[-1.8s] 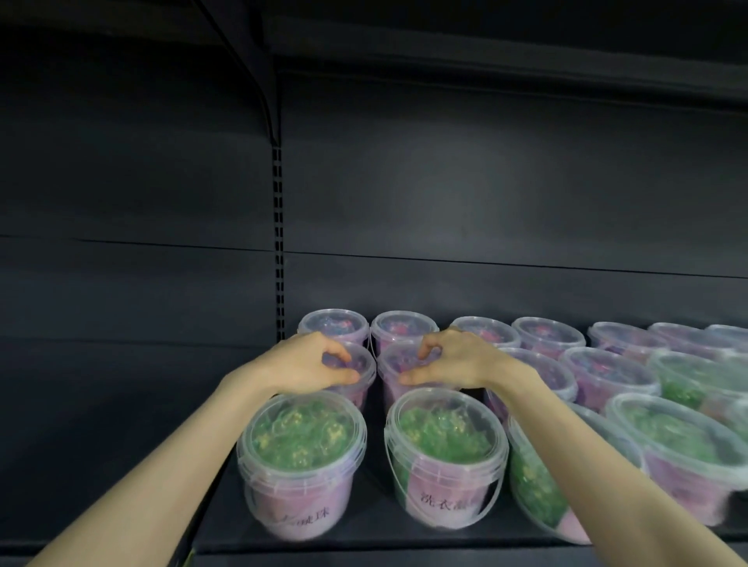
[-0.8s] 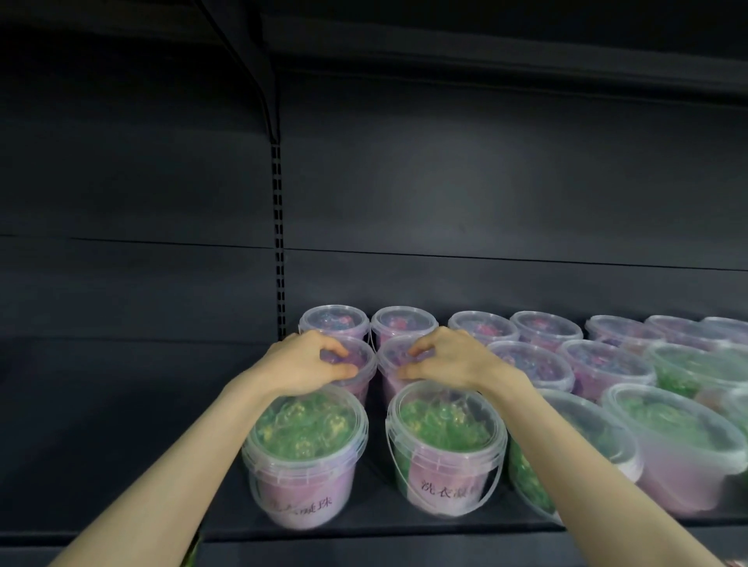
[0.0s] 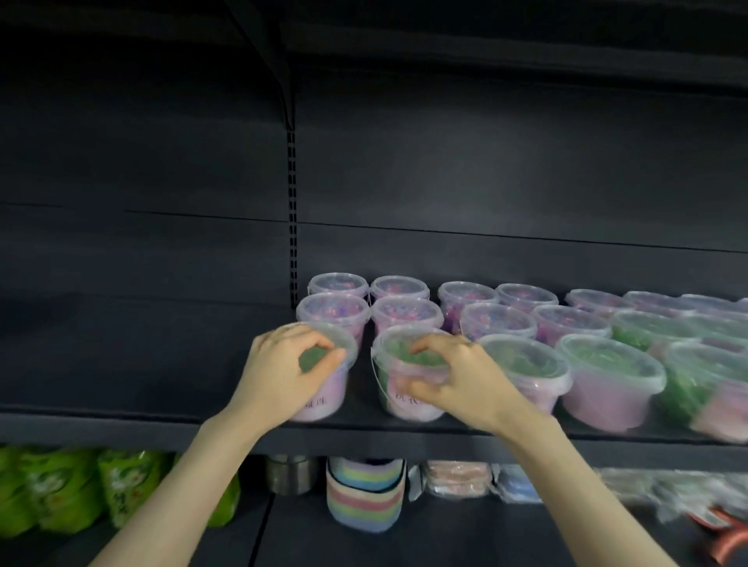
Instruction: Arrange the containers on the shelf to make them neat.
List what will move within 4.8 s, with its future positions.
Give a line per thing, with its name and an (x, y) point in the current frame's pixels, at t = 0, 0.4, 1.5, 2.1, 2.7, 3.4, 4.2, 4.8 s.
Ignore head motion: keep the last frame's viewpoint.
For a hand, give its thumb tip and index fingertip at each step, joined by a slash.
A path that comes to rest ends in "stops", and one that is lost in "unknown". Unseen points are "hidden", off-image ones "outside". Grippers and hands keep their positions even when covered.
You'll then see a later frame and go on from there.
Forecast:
left hand: (346, 348)/(335, 348) (353, 382)/(344, 335) (349, 411)/(294, 328) (341, 406)/(268, 335) (343, 407)/(277, 345) (345, 410)/(286, 356) (341, 409)/(286, 353) (333, 467)/(328, 467)
right hand: (396, 377)/(403, 345) (410, 382)/(405, 351) (406, 389)/(411, 339) (394, 420)/(451, 375) (388, 404)/(462, 358) (388, 408)/(462, 363) (392, 413)/(453, 374) (462, 449)/(466, 444)

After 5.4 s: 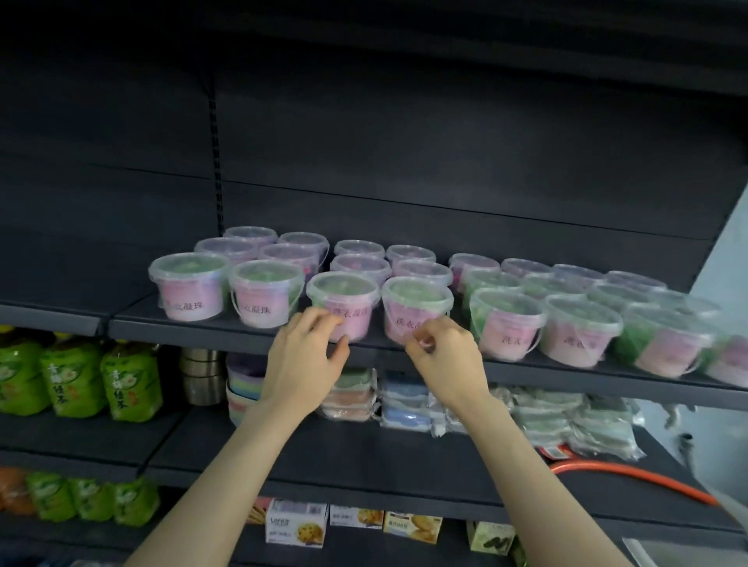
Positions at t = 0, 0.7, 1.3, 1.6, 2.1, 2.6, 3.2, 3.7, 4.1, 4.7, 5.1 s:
left hand: (342, 341)/(336, 324) (358, 309)/(354, 292) (345, 325)/(349, 287) (351, 339)/(307, 288) (356, 332)/(310, 306) (353, 332)/(310, 307) (353, 334)/(305, 306) (334, 346)/(313, 326) (346, 277)/(329, 298) (382, 267)/(366, 257) (376, 265)/(358, 260)
right hand: (409, 332)/(415, 338) (410, 308)/(415, 301) (407, 312)/(417, 301) (395, 336)/(447, 284) (388, 336)/(449, 301) (388, 336)/(452, 297) (392, 338)/(452, 299) (408, 350)/(437, 327) (428, 279)/(431, 289) (405, 255)/(417, 253) (390, 265)/(416, 273)

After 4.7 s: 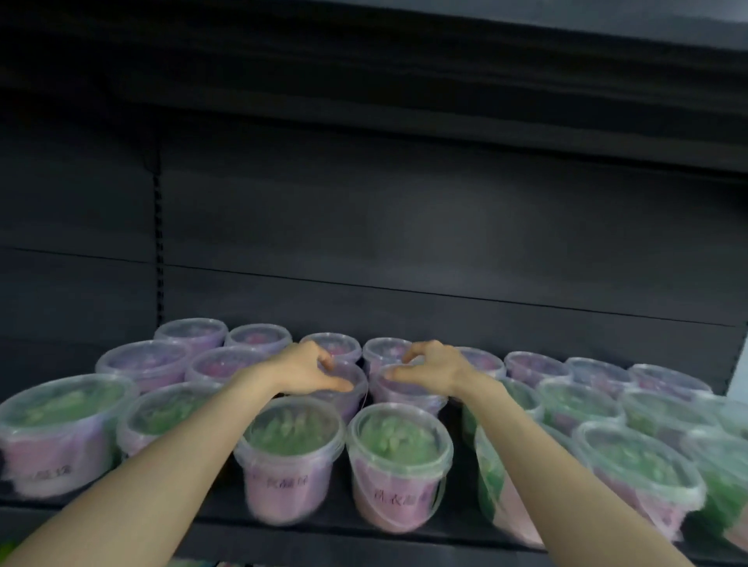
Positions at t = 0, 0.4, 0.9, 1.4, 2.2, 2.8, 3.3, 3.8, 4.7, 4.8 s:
clear tub of purple pods: (333, 389) (319, 384) stops
clear tub of purple pods: (408, 390) (398, 392) stops
left hand: (353, 386)/(335, 366) (345, 383)/(324, 370) (340, 383)/(323, 368) (337, 381)/(324, 368) (333, 387)/(326, 367) (343, 382)/(326, 367) (344, 383)/(325, 367) (335, 373)/(321, 366) (348, 349)/(334, 342) (347, 349)/(334, 342)
right hand: (384, 370)/(400, 360) (365, 380)/(400, 386) (353, 375)/(400, 367) (359, 375)/(397, 367) (365, 381)/(385, 368) (367, 380)/(388, 371) (364, 380)/(391, 374) (370, 370)/(396, 375) (361, 347)/(398, 345) (365, 348)/(399, 345)

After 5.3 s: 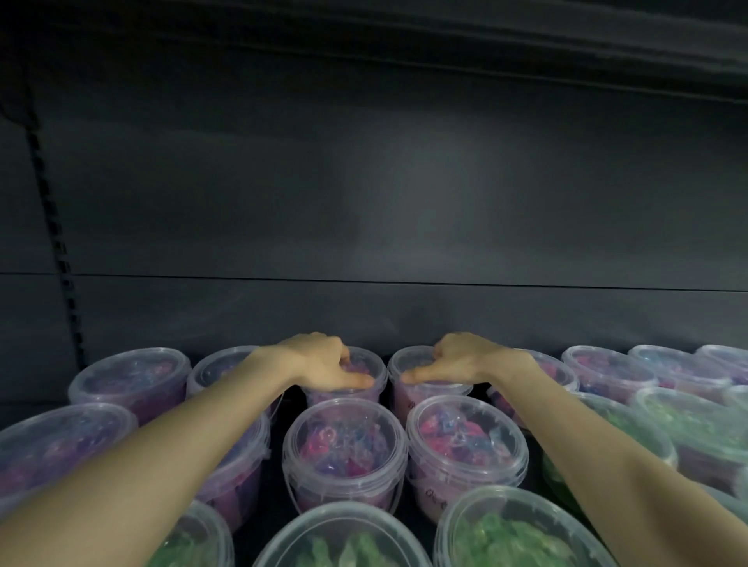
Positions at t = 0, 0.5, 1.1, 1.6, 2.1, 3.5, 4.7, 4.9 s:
clear tub of green pods: (342, 545) (342, 545) (342, 545) (342, 545) (342, 545) (343, 544) outside outside
clear tub of green pods: (520, 540) (520, 540) (520, 540) (520, 540) (520, 540) (511, 558) hidden hidden
left hand: (374, 378)/(347, 360) (375, 377)/(343, 364) (371, 378)/(345, 361) (374, 364)/(360, 372) outside outside outside outside
right hand: (398, 377)/(438, 377) (402, 376)/(436, 376) (407, 376)/(412, 367) (434, 357)/(437, 361) outside outside/(657, 565) outside outside

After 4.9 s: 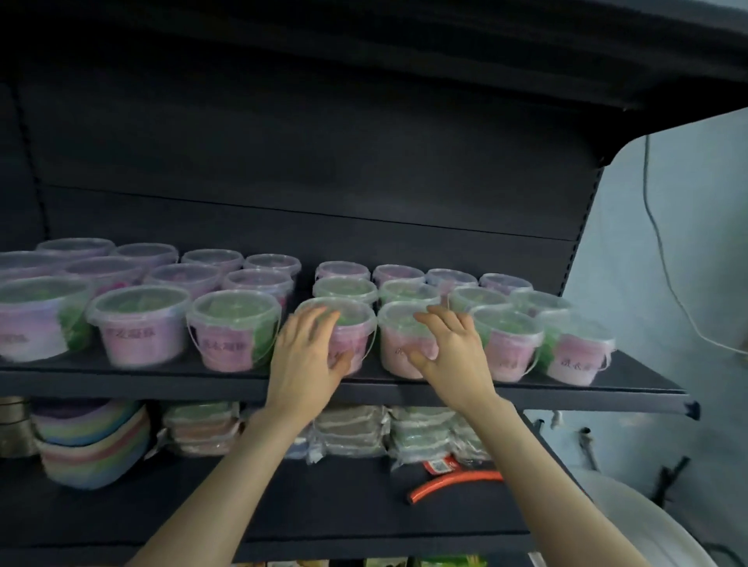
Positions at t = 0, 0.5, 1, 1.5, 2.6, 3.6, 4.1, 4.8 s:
clear tub of green pods: (337, 337) (331, 335) (328, 335) (327, 335) (320, 339) stops
left hand: (347, 353)/(333, 317) (359, 367)/(296, 315) (356, 362)/(289, 322) (351, 366)/(291, 323) (338, 302)/(331, 322) (361, 290)/(346, 281) (356, 292)/(346, 283) (354, 294)/(350, 285)
right hand: (408, 347)/(415, 314) (384, 369)/(448, 310) (382, 367)/(451, 322) (381, 372)/(436, 332) (416, 304)/(423, 303) (379, 285)/(396, 288) (381, 290)/(392, 290) (382, 291)/(395, 291)

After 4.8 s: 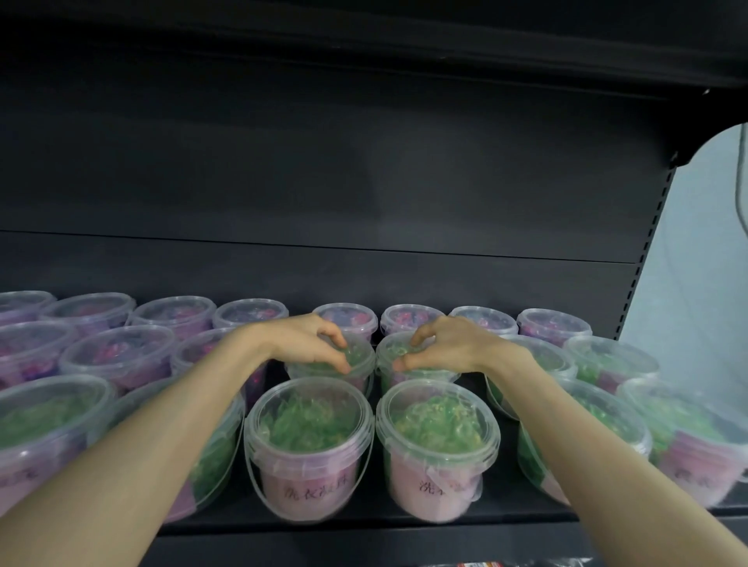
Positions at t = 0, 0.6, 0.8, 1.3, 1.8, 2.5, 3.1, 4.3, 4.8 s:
left hand: (355, 369)/(350, 350) (362, 345)/(345, 342) (359, 320)/(348, 318) (362, 328)/(346, 311) (360, 322)/(347, 313) (358, 326)/(346, 312) (359, 324)/(346, 312) (358, 315)/(342, 311) (362, 370)/(355, 359)
right hand: (395, 363)/(413, 355) (391, 339)/(415, 348) (402, 321)/(411, 327) (384, 323)/(396, 315) (381, 318)/(391, 312) (375, 319)/(398, 316) (372, 319)/(408, 319) (380, 317)/(387, 312) (395, 368)/(402, 366)

